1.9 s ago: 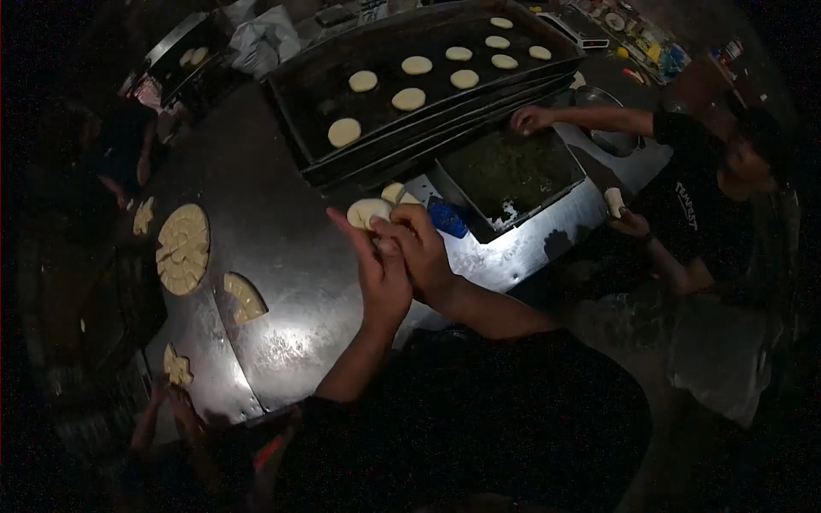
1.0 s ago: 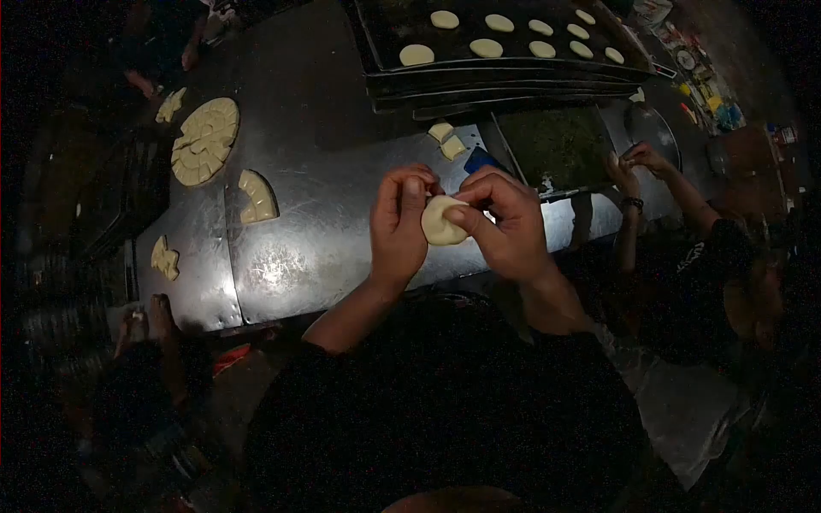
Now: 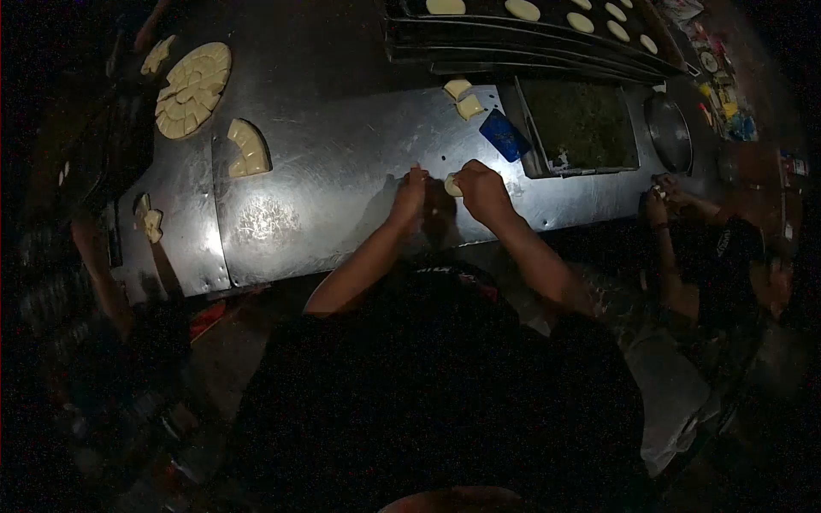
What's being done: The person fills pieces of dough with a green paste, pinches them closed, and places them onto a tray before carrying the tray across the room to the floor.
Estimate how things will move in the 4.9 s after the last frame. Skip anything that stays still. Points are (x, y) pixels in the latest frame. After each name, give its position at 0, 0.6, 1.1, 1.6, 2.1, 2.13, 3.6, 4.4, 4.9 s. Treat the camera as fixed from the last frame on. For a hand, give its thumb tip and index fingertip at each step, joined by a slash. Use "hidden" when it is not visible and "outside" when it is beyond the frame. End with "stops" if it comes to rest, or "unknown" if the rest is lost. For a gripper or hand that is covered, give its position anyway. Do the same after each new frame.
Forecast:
pale dough piece: (454, 185) (451, 199) (455, 167) outside stops
pale dough piece: (457, 87) (457, 87) (462, 89) (371, 133) (413, 123) (427, 124) (456, 118) (504, 88) (496, 97)
lump of green paste: hidden hidden hidden hidden hidden hidden (582, 108) (504, 90) (505, 96)
left hand: (416, 163)/(430, 176) (376, 152)/(379, 152) (466, 91)/(454, 84) (380, 138)/(373, 123) (383, 86)/(403, 97) (400, 85)/(417, 104) (451, 92)/(459, 104) (494, 67)/(516, 78) (487, 77)/(502, 79)
right hand: (463, 188)/(464, 186) (421, 159)/(431, 130) (467, 154)/(452, 142) outside (412, 134)/(424, 100) (419, 131)/(435, 107) (584, 108)/(586, 104) (516, 124)/(510, 88) (524, 88)/(526, 76)

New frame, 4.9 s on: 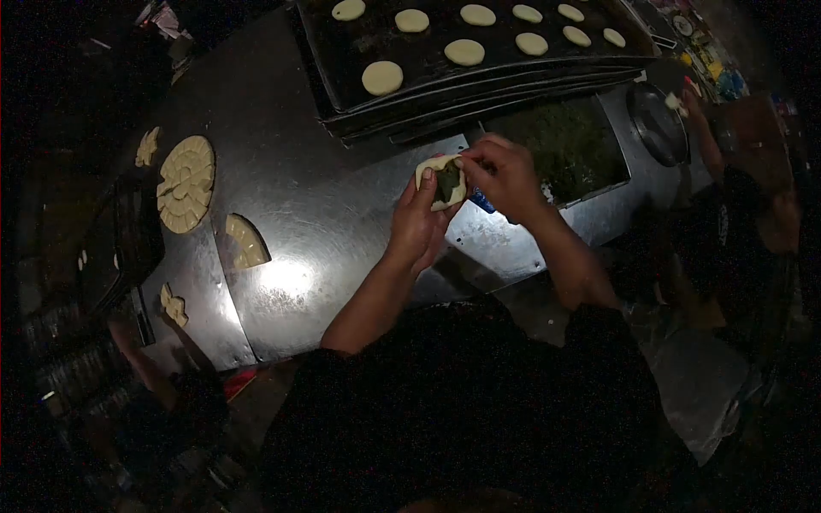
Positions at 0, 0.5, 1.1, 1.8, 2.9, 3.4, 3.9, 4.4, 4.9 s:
pale dough piece: (440, 181) (452, 154) (463, 164) (394, 288) (427, 256) (426, 156) (423, 30) outside outside
pale dough piece: (439, 167) (439, 167) (439, 167) (439, 167) (439, 167) (440, 165) (415, 233) (350, 205) (389, 216)
left hand: (423, 167)/(443, 157) (446, 148)/(459, 141) (432, 223)/(414, 171) (332, 255)/(384, 250) (350, 259)/(359, 259) (432, 155)/(422, 142) (411, 215)/(411, 208) (330, 203)/(314, 183) (351, 195)/(378, 212)
right hand: (464, 166)/(464, 152) (467, 167)/(469, 141) (472, 193)/(473, 166) (394, 318)/(405, 295) (414, 215)/(413, 205) (427, 244)/(429, 226) (441, 40)/(423, 25) (367, 133)/(354, 99) (384, 223)/(400, 220)

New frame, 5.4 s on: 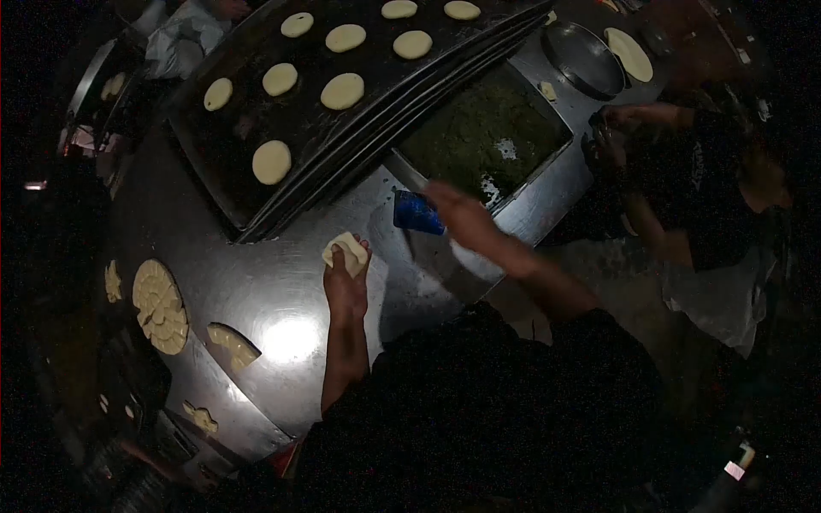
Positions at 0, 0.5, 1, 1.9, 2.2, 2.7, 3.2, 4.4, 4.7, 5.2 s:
pale dough piece: (345, 253) (352, 255) (419, 199) (418, 199) (416, 233) (390, 344) (392, 429) (332, 427) (320, 372) (352, 341)
lump of green paste: hidden (501, 146) (457, 168) (423, 197) (410, 225) hidden hidden hidden hidden hidden
left hand: (332, 247)/(349, 240) (337, 249)/(351, 243) (387, 181)/(422, 180) (404, 185)/(421, 180) (392, 220)/(426, 215) (430, 371)/(349, 318) (360, 464)/(379, 386) (270, 397)/(317, 383) (305, 338)/(337, 326) (312, 369)/(325, 361)
right hand: (448, 215)/(435, 196) (495, 160)/(497, 161) (471, 163)/(461, 161) (435, 190)/(431, 177) (426, 259)/(420, 247) (411, 337)/(409, 320) (406, 414)/(403, 395) (334, 423)/(324, 410) (327, 392)/(311, 380) (319, 313)/(315, 305)

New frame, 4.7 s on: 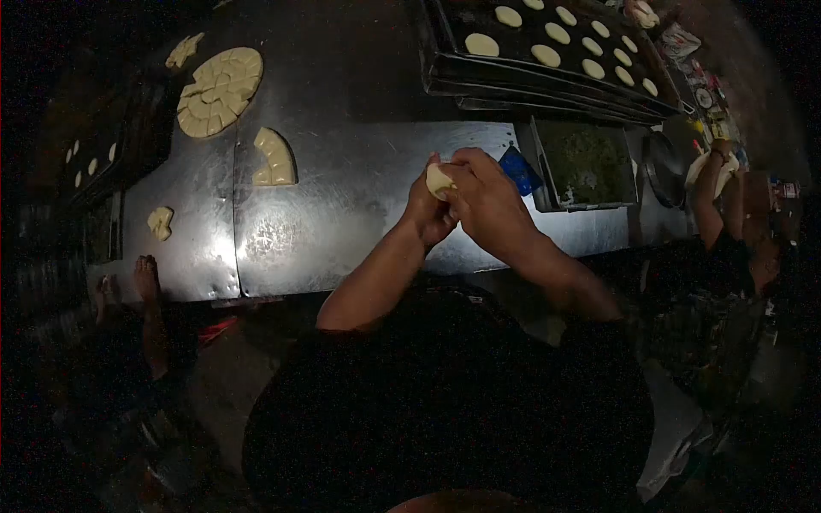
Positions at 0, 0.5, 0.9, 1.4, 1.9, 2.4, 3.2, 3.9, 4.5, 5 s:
pale dough piece: outside outside outside outside (462, 1) (456, 9) (349, 189) outside outside outside
pale dough piece: (533, 1) (533, 1) (533, 1) (533, 1) (547, 21) (552, 26) (480, 134) outside outside outside
pale dough piece: (440, 181) (440, 204) (439, 215) (452, 207) (452, 207) (452, 207) hidden hidden hidden hidden
dark metal baking tray: (552, 35) (552, 35) (552, 35) (552, 35) (569, 59) (582, 74) (510, 203) outside outside outside
left hand: (430, 156)/(463, 169) (358, 217)/(367, 225) (345, 208)/(350, 203) (385, 155)/(383, 150) (374, 67)/(402, 85) (475, 82)/(486, 93) (407, 388)/(386, 360) outside outside outside
right hand: (450, 192)/(445, 171) (436, 159)/(433, 154) (406, 182)/(412, 152) (528, 71)/(539, 61) (551, 107)/(571, 111) (566, 150)/(573, 146) (622, 265)/(615, 253) outside outside outside

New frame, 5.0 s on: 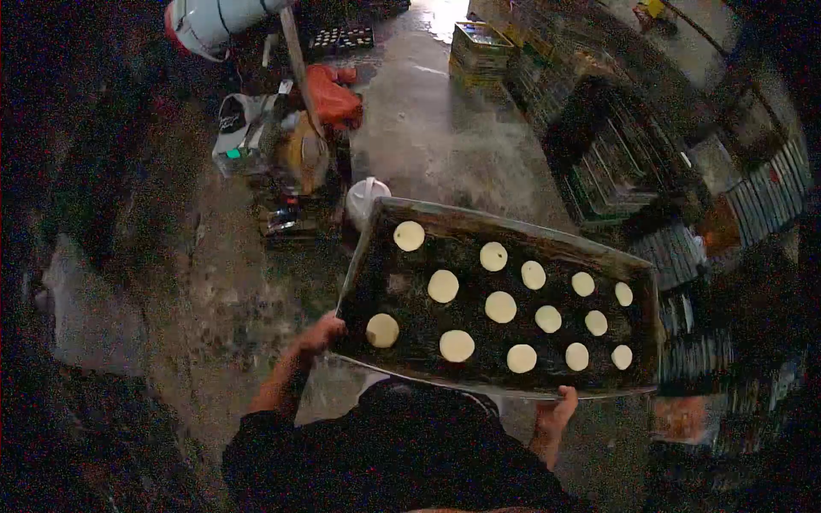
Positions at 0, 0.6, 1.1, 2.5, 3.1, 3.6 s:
pale dough piece: (409, 236) (415, 71) (416, 24) outside (356, 2) (352, 25)
pale dough piece: (494, 256) (465, 79) (451, 32) outside (363, 4) (356, 27)
dark metal baking tray: (498, 303) (482, 102) (464, 45) outside (372, 2) (365, 25)
left hand: (343, 322)/(347, 322) (372, 146)/(374, 154) (388, 76)/(389, 81) (377, 16)/(378, 17) (371, 21)/(372, 21) (374, 44)/(375, 46)
right hand: (563, 387)/(555, 390) (544, 136)/(544, 140) (508, 58)/(507, 62) outside outside (378, 18)/(378, 18)

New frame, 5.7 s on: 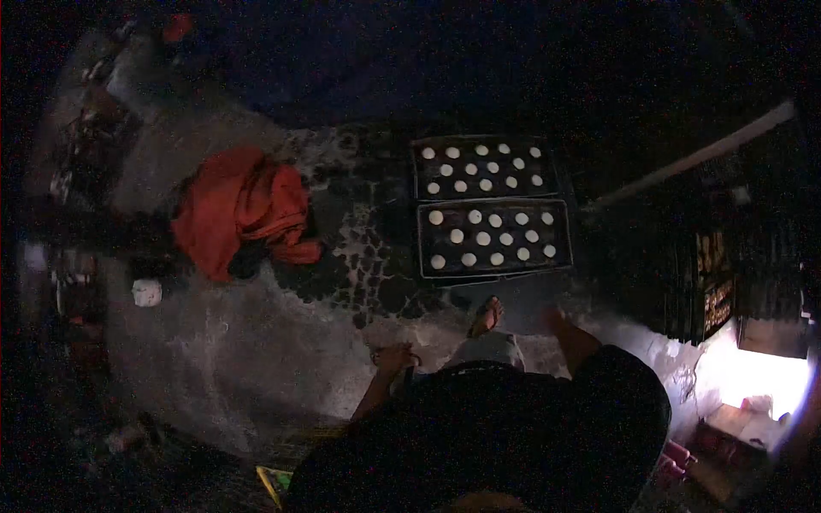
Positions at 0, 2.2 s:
left hand: (406, 349)/(409, 346) (125, 363)/(126, 360)
right hand: (531, 313)/(533, 309) (110, 291)/(111, 292)

